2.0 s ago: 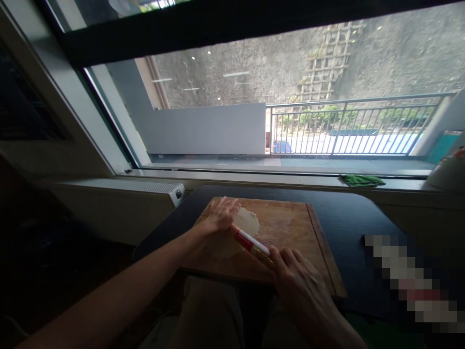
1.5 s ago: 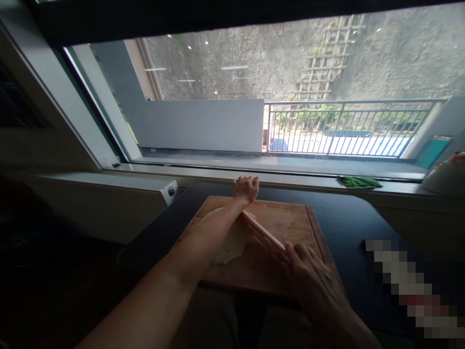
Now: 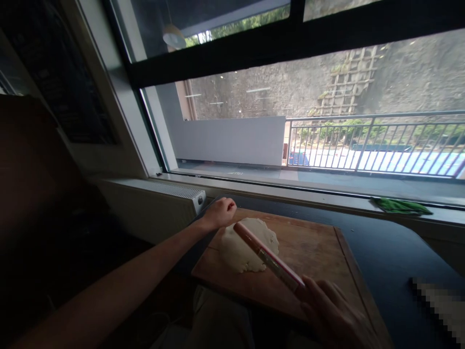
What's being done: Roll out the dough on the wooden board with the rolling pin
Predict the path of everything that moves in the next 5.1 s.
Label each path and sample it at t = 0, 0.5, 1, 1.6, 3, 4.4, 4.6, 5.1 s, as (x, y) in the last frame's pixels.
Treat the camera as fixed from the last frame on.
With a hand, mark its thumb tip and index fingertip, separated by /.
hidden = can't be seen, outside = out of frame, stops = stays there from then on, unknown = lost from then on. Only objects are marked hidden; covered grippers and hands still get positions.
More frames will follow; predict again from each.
wooden rolling pin with label: (270, 259) (281, 257) (279, 263) (278, 265) (288, 257) (285, 261) (288, 255) (281, 260)
left hand: (235, 210)/(236, 213) (269, 204)/(265, 211) (267, 221)/(263, 214) (265, 221)/(260, 214) (281, 203)/(276, 198) (264, 223)/(263, 214) (274, 213)/(270, 206) (263, 223)/(262, 214)
right hand: (307, 304)/(300, 281) (306, 283)/(301, 270) (307, 292)/(299, 276) (307, 299)/(298, 275) (318, 293)/(310, 273) (312, 290)/(304, 270) (318, 284)/(312, 265) (309, 293)/(301, 273)

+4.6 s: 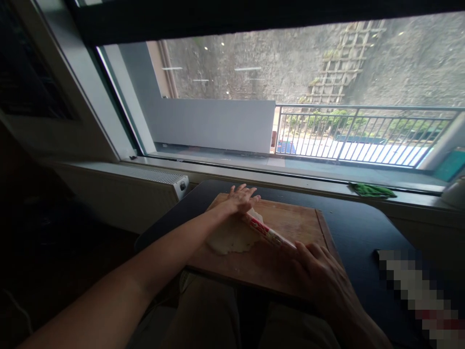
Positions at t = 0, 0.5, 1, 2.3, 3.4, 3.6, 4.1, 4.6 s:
wooden rolling pin with label: (272, 236) (265, 241) (276, 229) (254, 238) (271, 241) (273, 241) (272, 240) (269, 243)
left hand: (260, 196)/(257, 190) (248, 207)/(248, 198) (266, 183)/(261, 184) (223, 195)/(225, 197) (260, 192)/(254, 190) (260, 192)/(256, 187) (255, 196)/(249, 190) (251, 198)/(246, 192)
right hand: (298, 260)/(294, 244) (290, 268)/(283, 251) (298, 256)/(296, 240) (291, 268)/(284, 254) (294, 261)/(292, 249) (293, 262)/(292, 250) (294, 263)/(293, 250) (291, 267)/(291, 255)

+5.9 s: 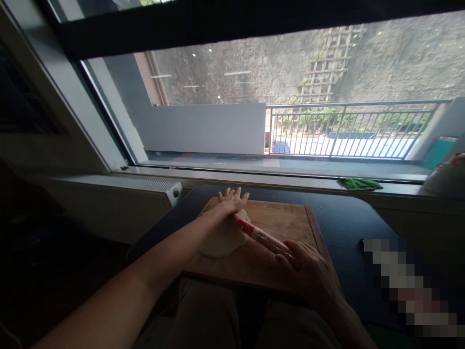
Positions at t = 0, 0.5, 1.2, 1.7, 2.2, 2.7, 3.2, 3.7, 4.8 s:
wooden rolling pin with label: (264, 240) (258, 246) (259, 245) (263, 235) (270, 225) (266, 225) (266, 227) (254, 238) (268, 236)
left hand: (249, 194)/(240, 189) (235, 204)/(229, 197) (240, 201)/(234, 194) (250, 191)/(243, 186) (232, 209)/(232, 208) (229, 216)/(229, 207) (231, 214)/(232, 212) (217, 199)/(218, 200) (255, 190)/(247, 186)
right hand: (283, 257)/(282, 246) (280, 263)/(280, 251) (282, 260)/(281, 249) (281, 256)/(281, 242) (291, 250)/(294, 239) (287, 253)/(290, 252) (287, 251)/(289, 249) (282, 262)/(281, 258) (286, 251)/(287, 245)

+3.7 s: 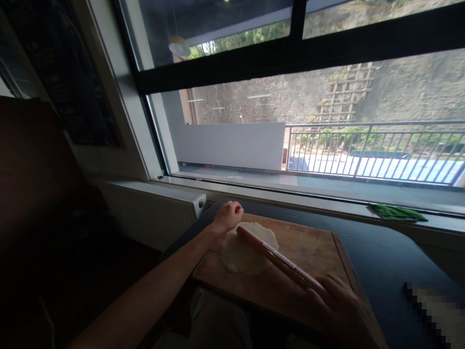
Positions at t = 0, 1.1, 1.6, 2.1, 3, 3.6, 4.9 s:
wooden rolling pin with label: (280, 260) (293, 260) (289, 263) (290, 266) (274, 263) (285, 258) (292, 258)
left hand: (243, 215)/(243, 216) (279, 209)/(270, 204) (265, 224)/(258, 217) (263, 225)/(257, 217) (257, 238)/(254, 223) (270, 220)/(265, 212) (284, 210)/(275, 204)
right hand: (312, 292)/(310, 288) (316, 281)/(316, 273) (317, 287)/(315, 273) (312, 292)/(309, 275) (302, 289)/(292, 270) (311, 281)/(302, 263) (321, 285)/(314, 266)

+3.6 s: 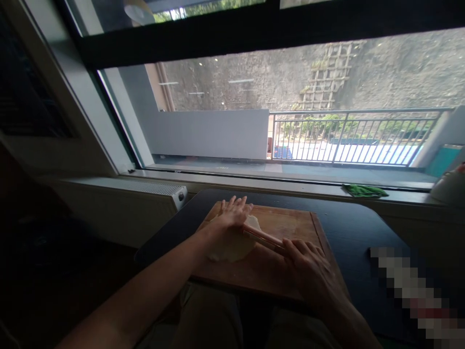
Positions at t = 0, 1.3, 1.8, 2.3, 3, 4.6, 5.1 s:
wooden rolling pin with label: (266, 240) (273, 239) (259, 249) (270, 231) (275, 228) (269, 237) (271, 239)
left hand: (252, 206)/(247, 199) (265, 195)/(257, 190) (248, 218)/(244, 207) (252, 188)/(255, 184) (242, 222)/(239, 216) unknown
right hand: (289, 257)/(281, 243) (299, 260)/(293, 244) (285, 274)/(276, 255) (288, 250)/(283, 239) (300, 255)/(294, 242) (292, 255)/(287, 247) (295, 256)/(288, 242)

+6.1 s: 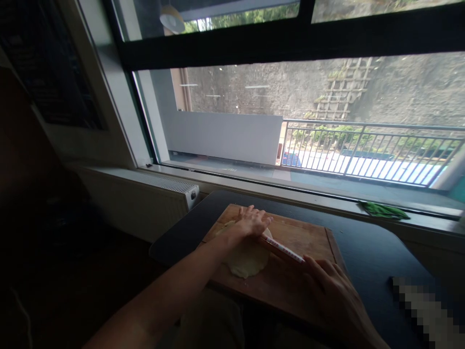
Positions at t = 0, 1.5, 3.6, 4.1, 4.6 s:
wooden rolling pin with label: (283, 250) (285, 245) (285, 249) (276, 261) (290, 239)
left hand: (272, 219)/(267, 217) (271, 217)/(268, 214) (276, 216)/(272, 211) (261, 232)/(261, 222) (258, 200)/(259, 202)
right hand: (311, 276)/(303, 258) (309, 264)/(303, 251) (312, 273)/(305, 258) (305, 288)/(298, 271) (320, 272)/(311, 258)

